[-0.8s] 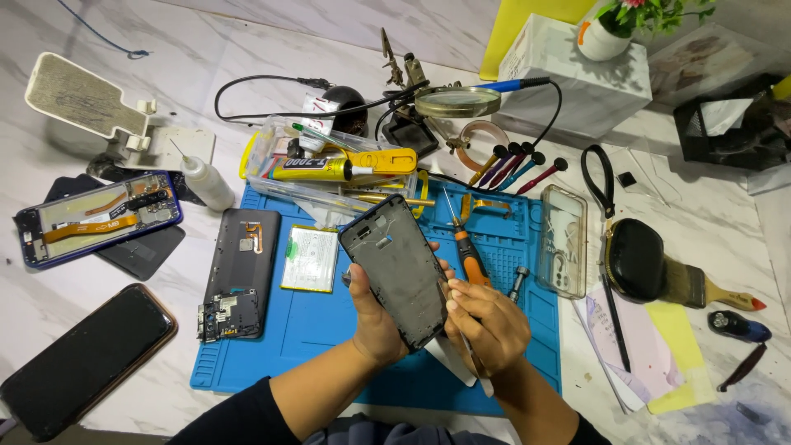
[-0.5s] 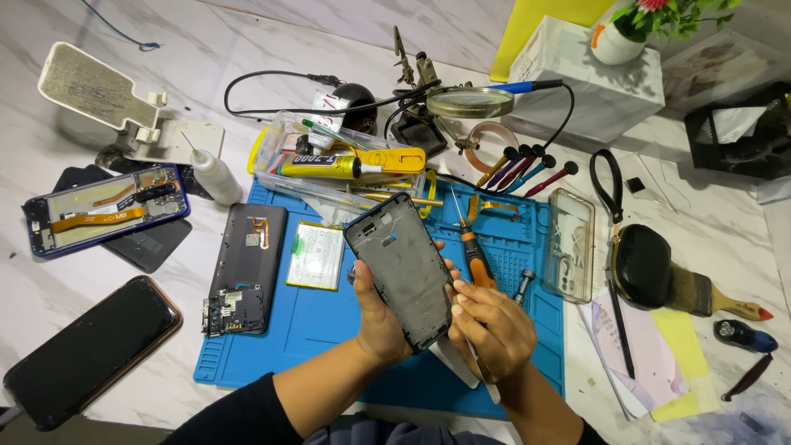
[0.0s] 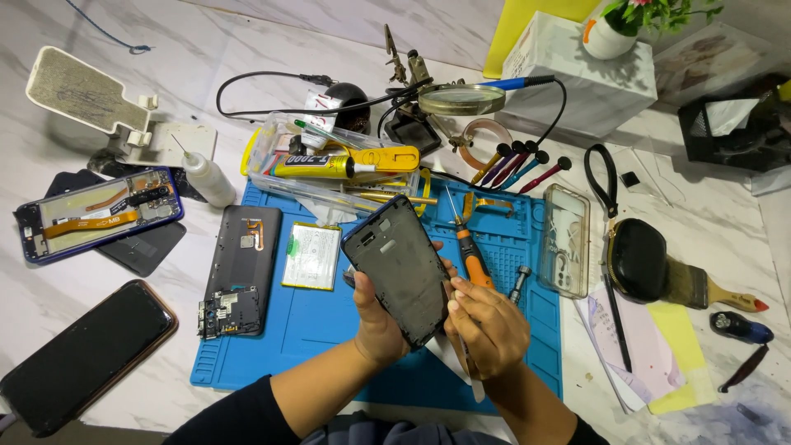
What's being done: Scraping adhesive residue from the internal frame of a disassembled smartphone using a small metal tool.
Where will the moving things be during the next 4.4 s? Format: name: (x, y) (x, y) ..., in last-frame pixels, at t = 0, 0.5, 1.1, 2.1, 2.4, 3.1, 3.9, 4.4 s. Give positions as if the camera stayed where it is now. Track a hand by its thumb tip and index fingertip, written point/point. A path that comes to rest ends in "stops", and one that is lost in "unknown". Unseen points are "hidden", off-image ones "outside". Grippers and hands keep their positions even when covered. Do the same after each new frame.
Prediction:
left hand: (356, 278)/(431, 246) (354, 277)/(435, 250) (347, 270)/(430, 246) (343, 269)/(425, 244) (347, 270)/(425, 246) (341, 269)/(424, 243) (338, 265)/(425, 242) (337, 264)/(424, 243)
right hand: (454, 301)/(451, 309) (454, 313)/(454, 313) (452, 312)/(452, 314) (451, 320)/(451, 317) (453, 315)/(451, 313) (451, 326)/(452, 316) (446, 330)/(447, 317) (449, 323)/(450, 320)

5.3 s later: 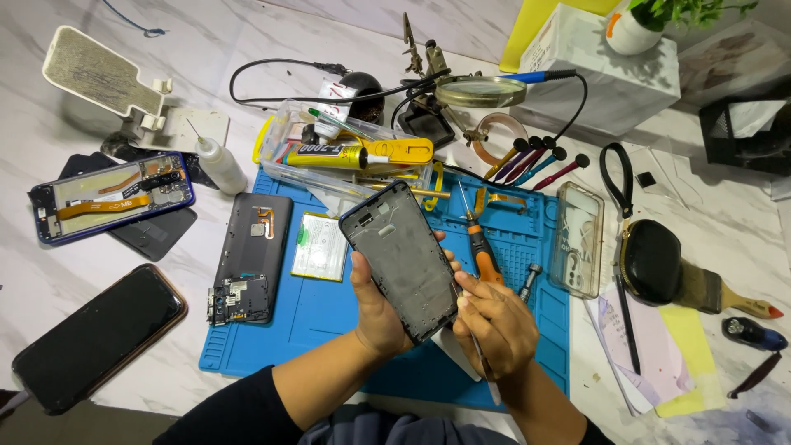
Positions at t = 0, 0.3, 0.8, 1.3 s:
thin metal scraping tool: (478, 350) (485, 351) (477, 348) (506, 327)
right hand: (460, 321)/(459, 309) (461, 322)/(460, 312) (461, 306)/(456, 307) (480, 301)/(487, 300)

